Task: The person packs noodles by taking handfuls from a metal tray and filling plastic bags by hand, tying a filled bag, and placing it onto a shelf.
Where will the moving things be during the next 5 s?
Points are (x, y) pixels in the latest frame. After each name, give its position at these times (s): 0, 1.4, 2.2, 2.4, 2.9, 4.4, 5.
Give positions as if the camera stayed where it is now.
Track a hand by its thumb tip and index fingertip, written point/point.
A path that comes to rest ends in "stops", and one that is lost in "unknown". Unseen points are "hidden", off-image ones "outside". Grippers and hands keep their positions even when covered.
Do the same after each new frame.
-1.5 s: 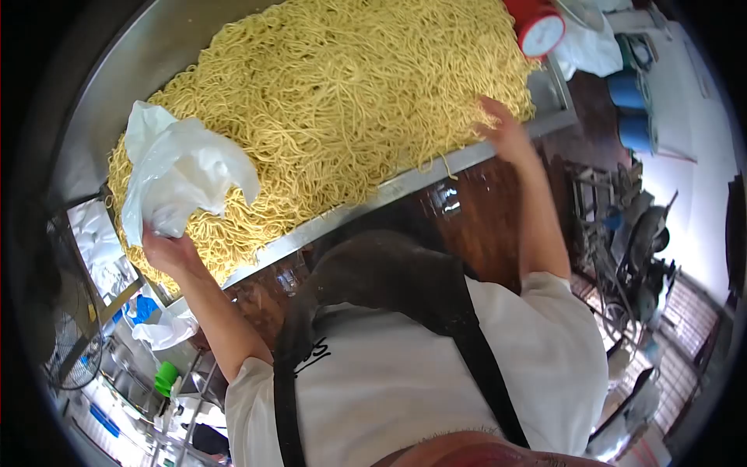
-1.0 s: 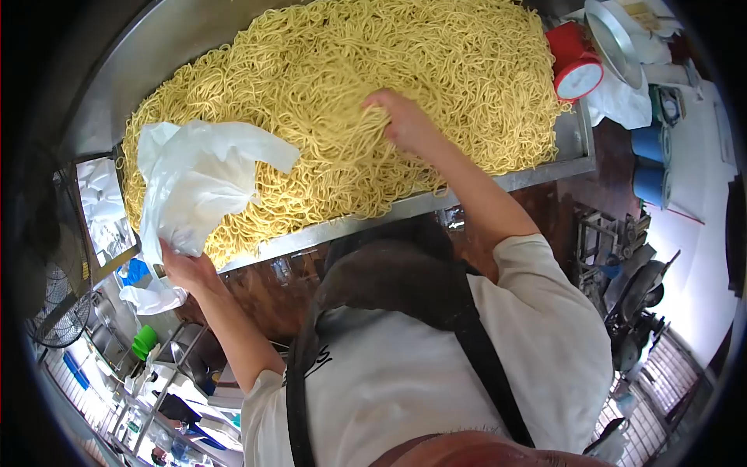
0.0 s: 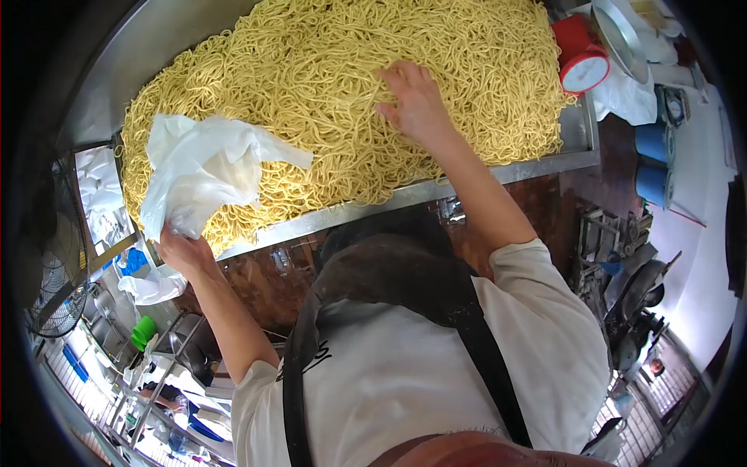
white plastic bag: (204, 169) (216, 158) (215, 159) (213, 161) (213, 157) (193, 177) (193, 183)
bunch of yellow noodles: hidden (348, 25) (379, 63) (383, 68) (330, 83) (333, 86) (314, 94)
left hand: (160, 217)/(161, 205) (177, 203)/(173, 197) (173, 205)/(170, 197) (170, 207)/(168, 199) (170, 205)/(167, 196) (158, 223)/(153, 215) (157, 226)/(154, 216)
right hand: (380, 105)/(382, 71) (367, 33)/(365, 7) (402, 85)/(392, 62) (422, 101)/(405, 61) (357, 103)/(336, 46) outside (320, 90)/(320, 77)

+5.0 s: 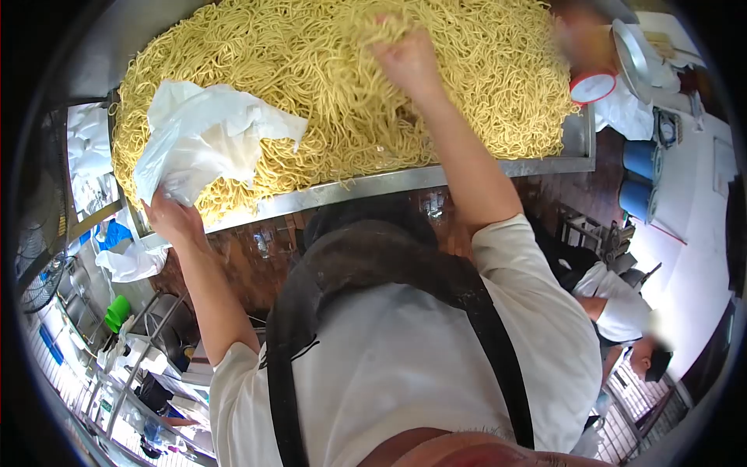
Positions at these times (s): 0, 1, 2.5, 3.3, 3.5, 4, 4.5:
white plastic bag: (204, 137) (203, 148) (352, 71) (361, 57) (343, 71) (283, 76) (245, 69)
left hand: (156, 180)/(153, 170) (152, 197)/(149, 188) (391, 111)/(389, 92) (374, 98)/(374, 80) (375, 105)/(374, 82) (244, 123)/(232, 105) unknown
right hand: (370, 55)/(371, 43) (372, 110)/(379, 99) unknown

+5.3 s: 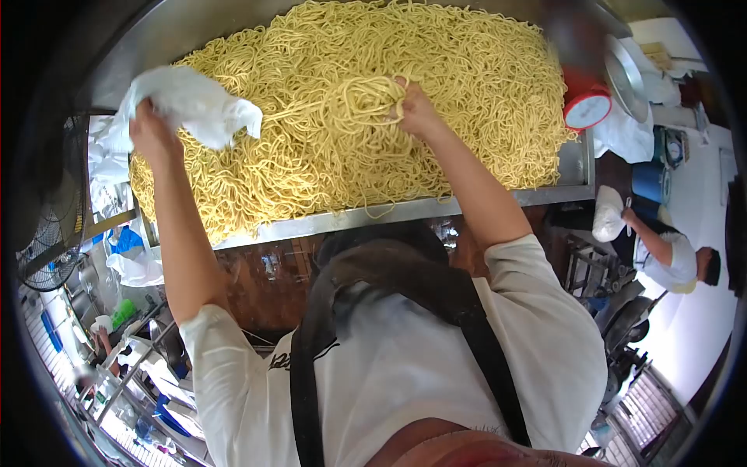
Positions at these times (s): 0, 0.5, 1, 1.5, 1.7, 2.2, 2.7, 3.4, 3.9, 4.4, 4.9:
white plastic bag: (187, 103) (238, 61) (238, 60) (209, 108) (206, 108) (200, 107) (170, 115) (149, 123) (150, 127) (128, 132) (139, 147)
bunch of yellow noodles: (368, 103) (417, 62) (320, 109) (275, 113) (272, 113) (266, 112) (259, 112) (240, 115) (204, 130) (186, 122) (212, 124)
left hand: (145, 98)/(152, 89) (158, 41)/(164, 33) (230, 104)/(226, 87) (223, 157)/(222, 150) (222, 148)/(226, 143) (227, 142)/(232, 145) (193, 144)/(191, 150) (168, 132)/(179, 116) (124, 139)/(137, 116) (119, 158)/(140, 128) (117, 141)/(140, 123)
right hand: (376, 111)/(377, 88) (530, 4)/outside (324, 100)/(310, 84) (321, 128)/(299, 100) (338, 121)/(323, 99) (224, 119)/(209, 111) (271, 101)/(260, 95) (245, 112)/(241, 96) (236, 130)/(210, 107) (149, 146)/(148, 149) (218, 124)/(217, 102)

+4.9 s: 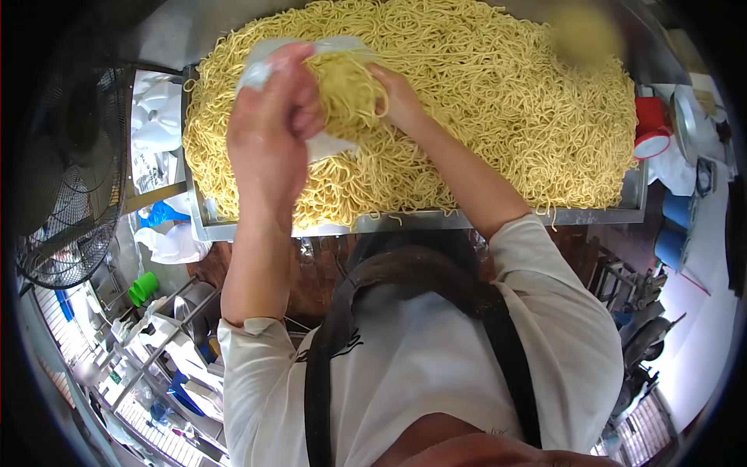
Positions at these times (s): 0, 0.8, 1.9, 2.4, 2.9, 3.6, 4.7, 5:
white plastic bag: (309, 93) (350, 124) (304, 125) (304, 121) (306, 149) (312, 155) (301, 154) (302, 154)
bunch of yellow noodles: (347, 93) (366, 99) (376, 123) (381, 111) (329, 100) (352, 108) (315, 111) (318, 113)
left hand: (270, 72)/(309, 58) (251, 56)/(348, 38) (353, 145)/(348, 122) (358, 138)/(351, 115) (275, 106)/(270, 86) (312, 115)/(298, 91) (297, 125)/(278, 126) (308, 127)/(289, 108)
right hand: (358, 96)/(355, 69) (362, 126)/(359, 85) (409, 139)/(400, 107) (411, 146)/(411, 107) (353, 90)/(360, 39) (405, 120)/(406, 99) (338, 127)/(340, 119) (338, 133)/(343, 126)

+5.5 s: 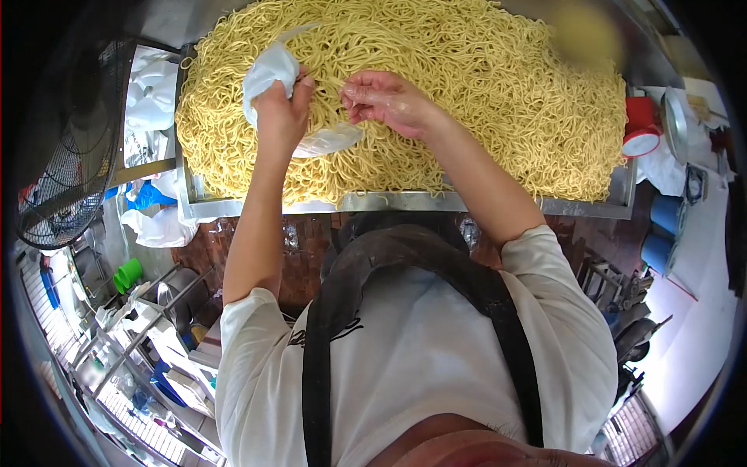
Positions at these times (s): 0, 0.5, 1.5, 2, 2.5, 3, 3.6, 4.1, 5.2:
white plastic bag: (292, 105) (297, 110) (304, 100) (334, 74) (321, 81) (328, 75) (343, 79) (344, 82) (346, 55)
bunch of yellow noodles: (333, 79) (333, 83) (316, 44) (367, 34) (351, 59) (329, 59) outside (362, 46) (323, 57)
left hand: (310, 80)/(305, 76) (275, 88)/(274, 87) (247, 4)/outside outside (242, 32)/(272, 12) (242, 40)/(270, 20) unknown
right hand: (348, 90)/(344, 96) outside (286, 89)/(258, 68) (361, 50)/(362, 27) (395, 54)/(390, 27) (299, 105)/(280, 97) (329, 2)/outside (411, 36)/(406, 13) (305, 86)/(286, 74)

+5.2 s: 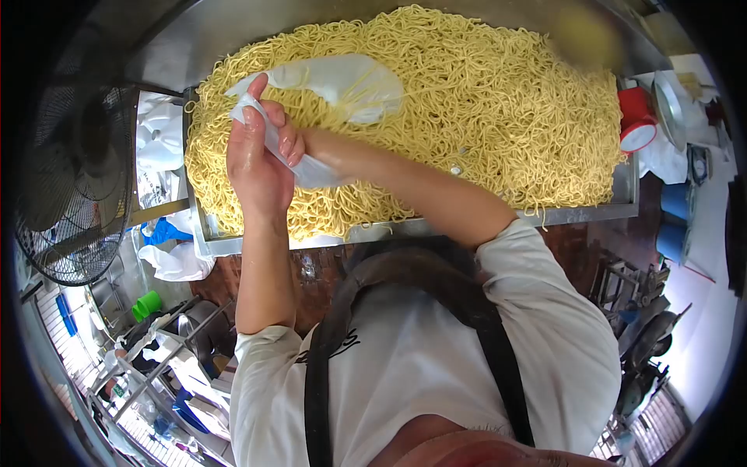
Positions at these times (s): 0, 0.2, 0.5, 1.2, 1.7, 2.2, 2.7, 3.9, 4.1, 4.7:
white plastic bag: (324, 111) (312, 130) (326, 134) (335, 132) (295, 133) (306, 139) (306, 135) (325, 144) (323, 143) (332, 120)
bunch of yellow noodles: (309, 107) (323, 101) (341, 72) (347, 101) (400, 50) (339, 74) (347, 88) (332, 109) (325, 114) (392, 102)
left hand: (238, 109)/(263, 79) (236, 105)/(258, 77) (252, 17)/outside (245, 83)/(262, 55) (168, 89)/(206, 55) (239, 74)/(257, 45) (347, 106)/(312, 46) (296, 122)/(289, 114) (294, 128)/(285, 112) (385, 128)/(382, 95)
right hand: (297, 137)/(279, 127) (378, 129)/(361, 93) (347, 99)/(323, 73) (383, 158)/(396, 135) outside (297, 117)/(275, 99) (349, 137)/(324, 93) (346, 40)/(343, 27) (330, 86)/(331, 71) (416, 98)/(408, 84)

